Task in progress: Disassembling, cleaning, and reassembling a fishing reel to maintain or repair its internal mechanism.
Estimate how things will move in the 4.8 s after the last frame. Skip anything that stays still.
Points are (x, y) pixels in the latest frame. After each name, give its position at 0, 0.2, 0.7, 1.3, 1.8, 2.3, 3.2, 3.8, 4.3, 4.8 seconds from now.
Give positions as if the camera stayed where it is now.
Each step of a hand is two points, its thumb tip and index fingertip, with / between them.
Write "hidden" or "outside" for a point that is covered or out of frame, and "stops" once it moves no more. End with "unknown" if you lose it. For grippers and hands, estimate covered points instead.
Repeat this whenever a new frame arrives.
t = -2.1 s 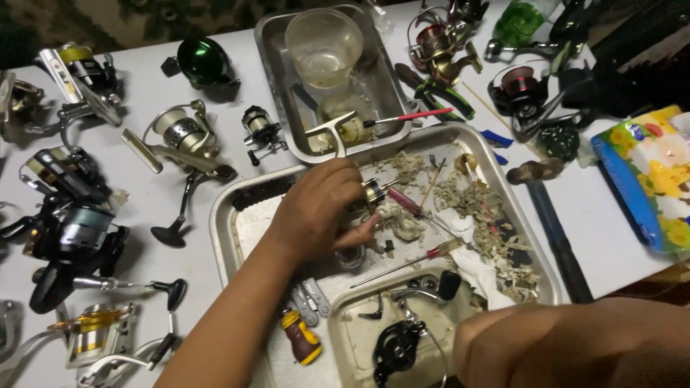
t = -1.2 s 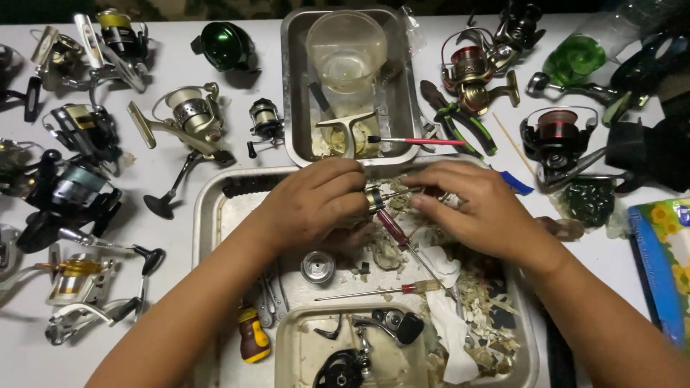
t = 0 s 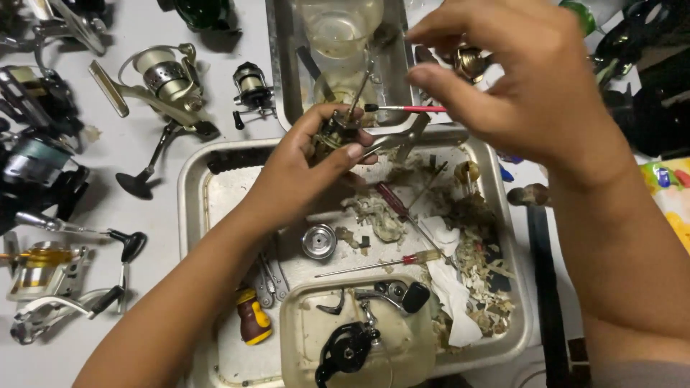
gold reel body with shaft: (337, 133) (317, 128) (280, 121) (281, 126) (282, 126) (297, 134) (331, 177) (334, 177) (333, 172) (310, 154)
silver and blue spool: (319, 241) (319, 241) (319, 241) (319, 241) (319, 247) (417, 140) (414, 127) (410, 128) (403, 127) (346, 122)
left hand: (362, 152)/(361, 118) (337, 140)/(334, 108) (298, 130)/(286, 92) (300, 137)/(287, 90) (304, 143)/(291, 93) (322, 151)/(304, 118) (353, 199)/(333, 148) (355, 192)/(341, 144) (353, 197)/(333, 133) (341, 181)/(310, 102)
right hand: (410, 79)/(416, 61) (449, 79)/(447, 72) (399, 208)/(399, 198) (328, 267)/(297, 234) (327, 262)/(305, 237) (442, 119)/(429, 120) (444, 106)/(417, 110) (437, 109)/(414, 113) (423, 127)/(427, 116) (345, 141)/(362, 107)

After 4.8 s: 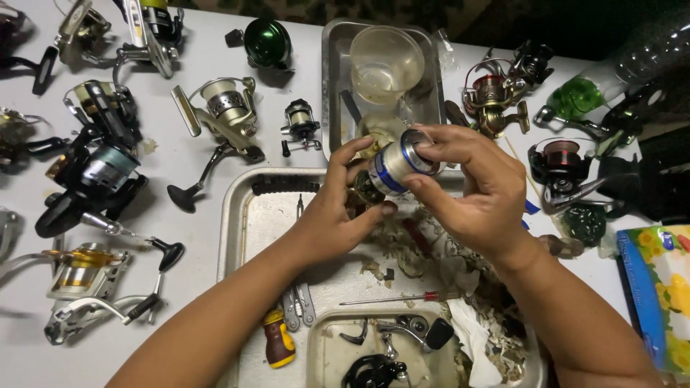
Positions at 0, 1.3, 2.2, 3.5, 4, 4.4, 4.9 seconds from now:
gold reel body with shaft: (367, 186) (355, 192) (358, 201) (356, 196) (360, 197) (348, 171) (341, 166)
silver and blue spool: (402, 163) (385, 183) (393, 184) (394, 189) (438, 180) (474, 207) (400, 251)
left hand: (392, 213)/(372, 142) (384, 215)/(374, 147) (397, 224)/(381, 157) (380, 209)/(375, 159) (372, 200)/(376, 160) (356, 175)/(354, 143) (368, 181)/(345, 134)
right hand: (407, 179)/(424, 152) (410, 187)/(410, 163) (426, 171)/(422, 168) (404, 223)/(404, 158) (445, 207)/(448, 151) (483, 223)/(486, 178) (409, 269)/(394, 239)

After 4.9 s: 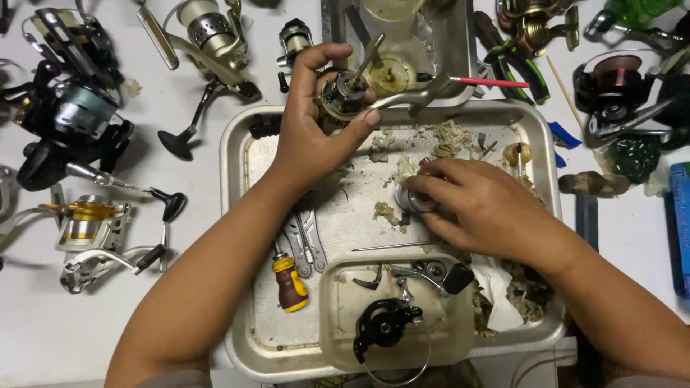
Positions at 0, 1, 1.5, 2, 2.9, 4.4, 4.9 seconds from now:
gold reel body with shaft: (343, 96) (338, 105) (338, 109) (337, 113) (342, 94) (369, 124) (367, 136)
silver and blue spool: (415, 195) (437, 188) stops
left hand: (376, 113)/(346, 54) (369, 115)/(349, 86) unknown
right hand: (424, 214)/(408, 183) (450, 243)/(438, 219) (420, 340)/(405, 311) (405, 278)/(392, 276) (386, 280)/(390, 277) (443, 115)/(437, 95) (441, 126)/(437, 115)

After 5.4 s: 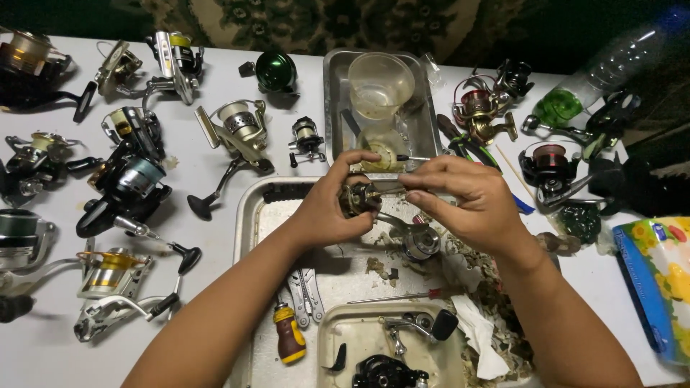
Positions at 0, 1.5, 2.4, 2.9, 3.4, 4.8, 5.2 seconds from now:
gold reel body with shaft: (359, 198) (342, 170) (374, 200) (370, 194) (368, 194) (359, 198) (357, 195)
silver and blue spool: (419, 242) (418, 242) (445, 135) (424, 150) (416, 157) (386, 178) (383, 178)
left hand: (369, 223)/(379, 164) (362, 182)/(346, 136) (378, 207)/(367, 153) (385, 205)/(373, 152) (382, 209)/(370, 155) (384, 213)/(378, 155) (394, 217)/(374, 152)
right hand: (407, 195)/(401, 181) (427, 265)/(409, 221) (477, 119)/(460, 129) (450, 136)/(448, 144) (427, 161)/(437, 148) (400, 196)/(406, 162) (403, 193)/(404, 163)

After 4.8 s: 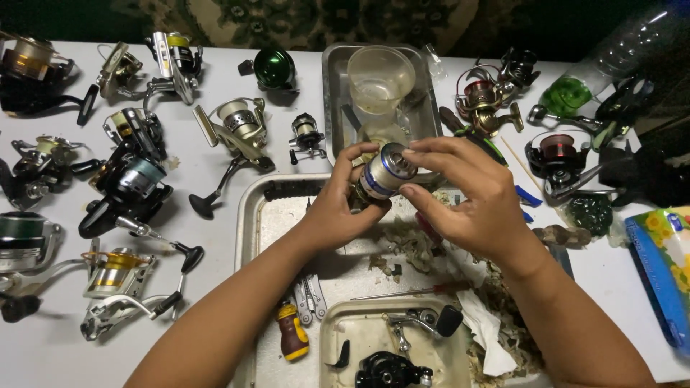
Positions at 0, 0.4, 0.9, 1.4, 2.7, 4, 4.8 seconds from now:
gold reel body with shaft: (361, 192) (358, 189) (359, 191) (370, 181) (372, 179) (340, 153) hidden
silver and blue spool: (387, 171) (384, 171) (390, 171) (407, 154) (455, 146) (421, 239) (421, 239)
left hand: (386, 207)/(380, 148) (396, 211)/(375, 145) (383, 198)/(378, 152) (392, 206)/(377, 160) (390, 197)/(380, 159) (360, 163)/(349, 140) (352, 167)/(355, 185)
right hand: (402, 189)/(407, 154) (405, 185)/(404, 155) (400, 190)/(404, 157) (427, 157)/(434, 137) (470, 134)/(462, 124) (436, 258)/(419, 240) outside/(373, 365)

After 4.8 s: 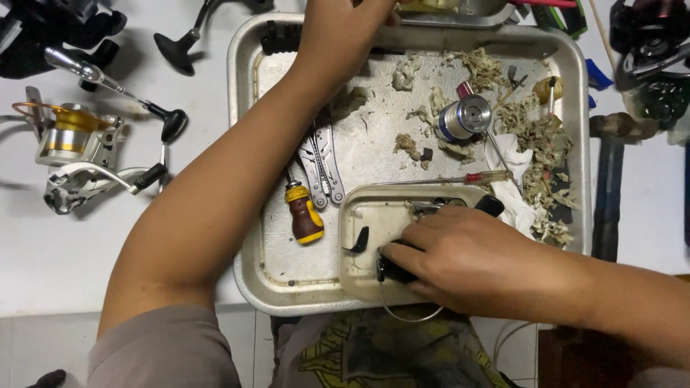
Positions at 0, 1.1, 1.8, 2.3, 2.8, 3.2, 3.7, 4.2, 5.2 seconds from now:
gold reel body with shaft: hidden outside outside outside outside outside (437, 11) (450, 50) (441, 34)
black rotor with wire bail: (401, 265) (402, 141) (402, 141) (402, 141) (399, 144) (456, 85) (562, 10) (542, 38) (512, 31)
left hand: outside/(393, 28) outside (430, 27)/outside outside outside outside (456, 44)/outside (468, 76)/outside (459, 74)/outside
right hand: (410, 285)/(394, 252) (431, 54)/(428, 21) outside (408, 247)/(417, 247) (401, 165)/(385, 124) (456, 121)/(451, 87) (600, 13)/outside (583, 30)/(532, 14) (515, 60)/outside

